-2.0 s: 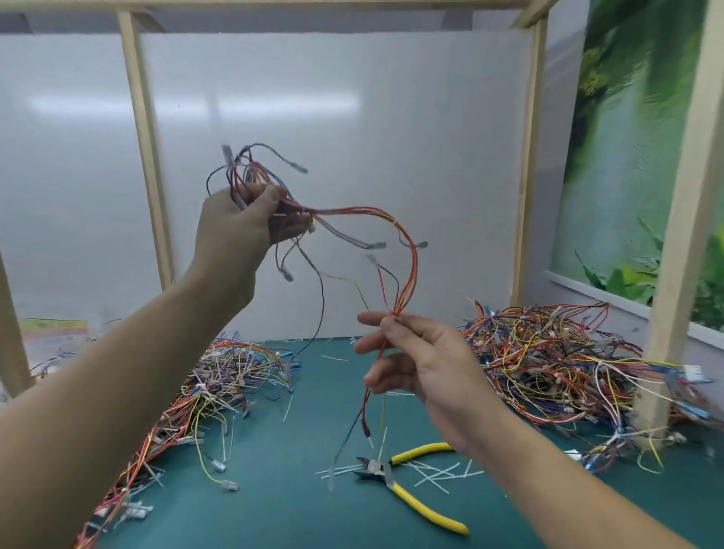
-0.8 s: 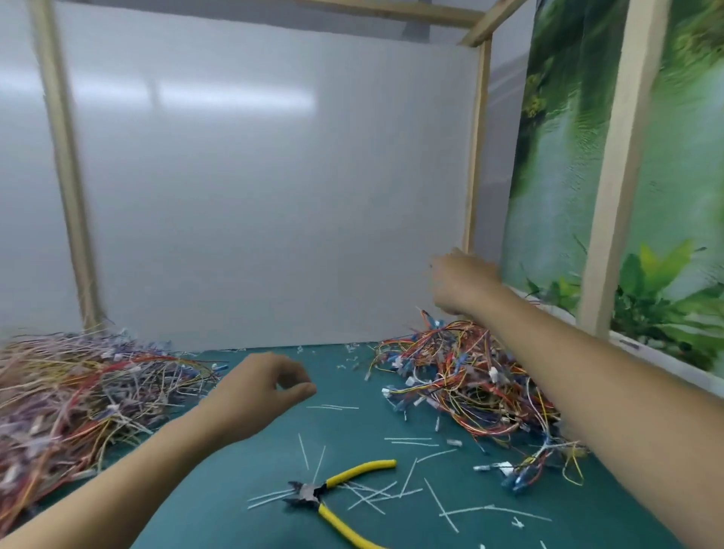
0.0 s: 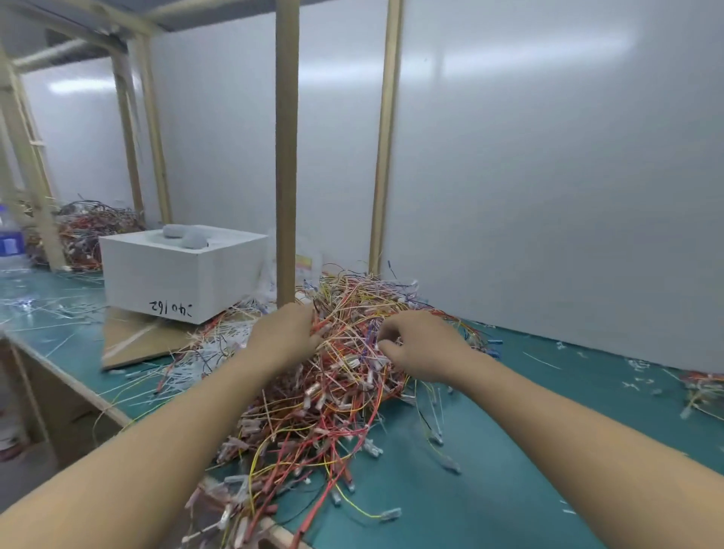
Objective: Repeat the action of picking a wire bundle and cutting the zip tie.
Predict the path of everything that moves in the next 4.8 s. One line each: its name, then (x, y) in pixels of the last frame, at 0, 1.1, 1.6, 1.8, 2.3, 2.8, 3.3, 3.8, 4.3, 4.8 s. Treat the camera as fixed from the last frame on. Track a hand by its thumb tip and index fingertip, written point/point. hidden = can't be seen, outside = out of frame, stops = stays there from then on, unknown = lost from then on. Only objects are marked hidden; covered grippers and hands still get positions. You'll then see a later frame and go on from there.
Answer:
multicolored wire bundle with zip ties: hidden (370, 167) (433, 122) (514, 146) outside (577, 381) (509, 390) (524, 399) (572, 397) (585, 405)
yellow-handled wire cutters: outside outside outside outside outside outside outside (705, 491) (717, 495) outside
left hand: (321, 331)/(310, 324) (346, 250)/(361, 256) (357, 181)/(362, 192) (392, 209)/(393, 219) (486, 255)/(491, 278) (584, 413)/(592, 421) (550, 426)/(541, 406) (537, 419)/(526, 410) (597, 422)/(578, 387) (585, 418)/(591, 395)
right hand: (381, 338)/(376, 344) (368, 117)/(365, 118) (441, 65)/(437, 69) (532, 92)/(527, 100) outside (602, 330)/(604, 357) outside/(649, 525) (689, 471)/(683, 480) (709, 449)/(654, 454) (680, 482)/(686, 500)

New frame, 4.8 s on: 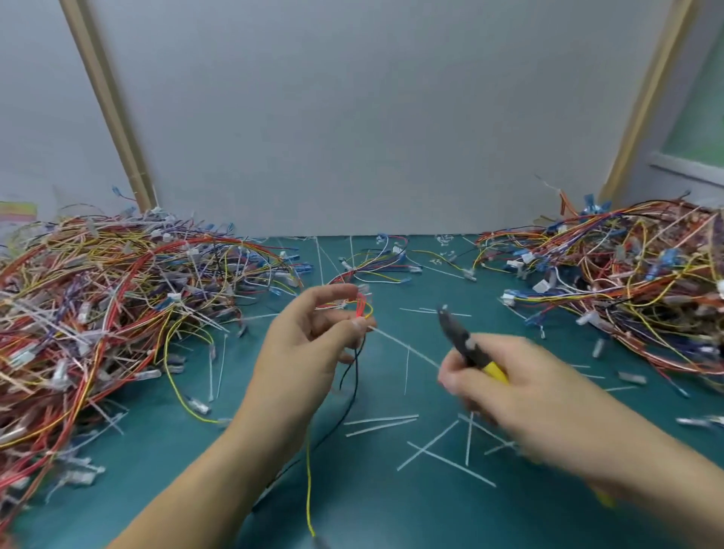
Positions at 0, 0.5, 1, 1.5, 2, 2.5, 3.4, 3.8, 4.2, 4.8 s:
multicolored wire bundle with zip ties: (358, 308) (356, 314) (380, 340) (381, 339) (383, 340) (421, 345) (422, 355) (420, 353) (417, 354) (382, 374)
yellow-handled wire cutters: (489, 364) (453, 469) stops
left hand: (360, 323)/(362, 294) (373, 340)/(381, 302) (418, 384)/(425, 342) (409, 383)/(404, 348) (379, 316)/(378, 364) (451, 384)/(431, 378) (420, 356)/(390, 401) (420, 348)/(402, 410) (371, 351)/(389, 344) (361, 306)/(387, 318)
right hand: (441, 367)/(449, 382) (412, 379)/(415, 361) (420, 380)/(429, 391) (424, 381)/(431, 391) (429, 382)/(448, 395) (410, 342)/(410, 379) (410, 387)/(421, 395) (425, 379)/(432, 394) (425, 387)/(429, 400) (397, 422)/(396, 438)

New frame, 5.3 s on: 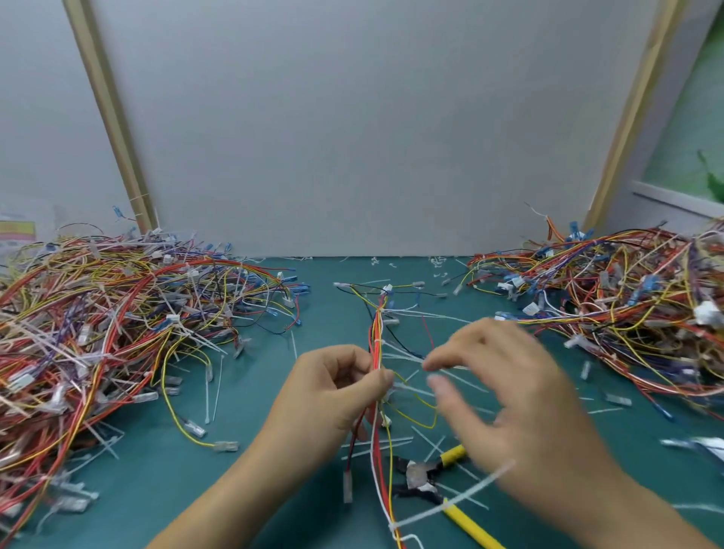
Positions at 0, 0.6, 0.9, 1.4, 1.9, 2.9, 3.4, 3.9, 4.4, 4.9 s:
multicolored wire bundle with zip ties: (377, 391) (400, 396) (395, 395) (394, 396) (386, 403) (377, 419) (387, 422) (369, 411) (378, 411) (376, 409)
left hand: (391, 371)/(384, 392) (419, 400)/(404, 414) (416, 396)/(400, 406) (415, 392)/(405, 410) (398, 380)/(405, 390) (388, 402)/(391, 417) (373, 371)/(392, 399) (417, 393)/(421, 381) (419, 399)/(407, 373) (404, 396)/(408, 372)
right hand: (436, 376)/(431, 375) (423, 391)/(446, 414) (419, 392)/(451, 407) (416, 407)/(449, 427) (437, 368)/(437, 380) (411, 410)/(436, 425) (431, 377)/(425, 405) (451, 399)/(405, 384) (423, 387)/(421, 391) (423, 381)/(433, 392)

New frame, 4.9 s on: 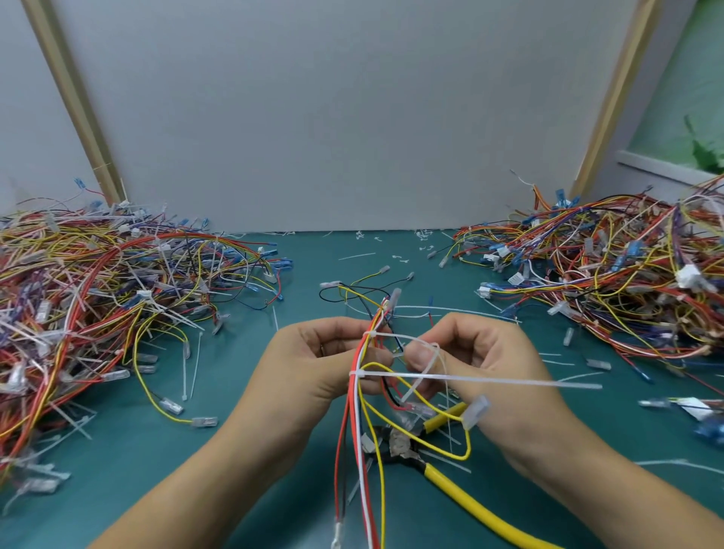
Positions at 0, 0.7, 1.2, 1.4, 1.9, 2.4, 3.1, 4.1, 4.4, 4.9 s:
multicolored wire bundle with zip ties: (358, 379) (335, 392) (374, 375) (390, 382) (409, 399) (401, 405) (415, 394) (405, 409) (372, 423) (352, 422)
left hand: (386, 365)/(390, 341) (359, 334)/(393, 354) (392, 343)/(382, 358) (412, 358)/(397, 369) (407, 348)/(416, 359) (412, 357)/(405, 352) (270, 265)/(296, 257) (392, 324)/(375, 285) (375, 319)/(394, 352) (344, 324)/(345, 340)
right hand: (405, 350)/(415, 360) (384, 394)/(389, 399) (442, 312)/(426, 306) (416, 333)/(413, 346) (420, 350)/(435, 365) (413, 372)/(422, 386) (426, 342)/(436, 361) (417, 341)/(413, 341) (409, 357)/(417, 359) (433, 318)/(444, 326)

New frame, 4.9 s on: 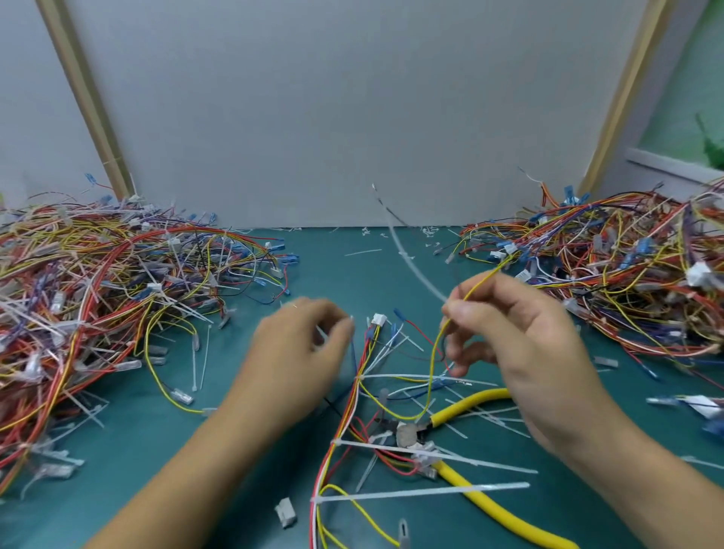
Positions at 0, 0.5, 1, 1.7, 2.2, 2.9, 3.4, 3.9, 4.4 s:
multicolored wire bundle with zip ties: (360, 413) (350, 397) (359, 388) (381, 307) (369, 328) (431, 281) (369, 303) (309, 309) (299, 314)
yellow-handled wire cutters: (445, 447) (445, 447) (445, 447) (445, 447) (445, 447) (445, 447) (445, 447) (441, 450) (467, 358)
left hand: (351, 318)/(352, 334) (359, 344)/(358, 355) (381, 312)/(373, 309) (387, 345)/(407, 396) (374, 338)/(363, 293) (375, 285)/(431, 348) (389, 334)/(391, 317) (340, 302)/(316, 343) (304, 317)/(292, 338)
right hand: (441, 312)/(451, 320) (455, 325)/(420, 323) (390, 348)/(380, 370) (422, 217)/(413, 226) (434, 275)/(437, 305) (425, 264)/(422, 280) (414, 328)/(413, 335) (444, 523)/(420, 420) (459, 336)/(429, 353)

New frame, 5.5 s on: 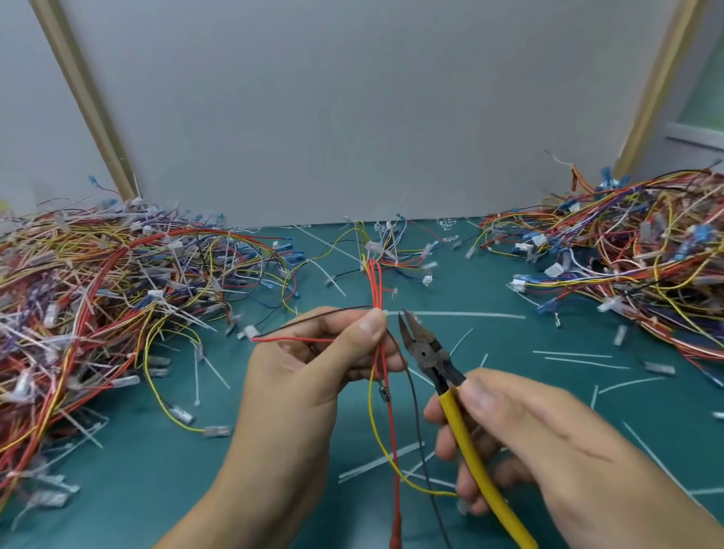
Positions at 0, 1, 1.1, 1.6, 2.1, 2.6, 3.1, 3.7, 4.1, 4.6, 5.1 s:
multicolored wire bundle with zip ties: (377, 315) (384, 319) (386, 317) (390, 319) (393, 319) (395, 319) (390, 317) (469, 322) (445, 335) (415, 331) (390, 329)
yellow-handled wire cutters: (452, 398) (448, 398) (449, 396) (452, 396) (452, 397) (455, 399) (465, 385) (530, 345) (502, 367) (483, 379) (472, 386)
left hand: (400, 328)/(395, 325) (391, 328)/(398, 331) (389, 330)/(396, 331) (420, 335)/(404, 329) (408, 334)/(405, 334) (413, 336)/(410, 335) (399, 332)/(405, 333) (487, 440)/(504, 420) (418, 336)/(447, 335) (418, 332)/(412, 318) (394, 329)/(401, 284)
right hand: (488, 400)/(418, 398) (473, 400)/(414, 410) (465, 388)/(414, 408) (470, 393)/(423, 394) (470, 378)/(427, 412) (466, 385)/(429, 421) (470, 375)/(432, 411) (479, 350)/(466, 347) (463, 393)/(439, 383) (448, 435)/(409, 404) (437, 399)/(434, 399)

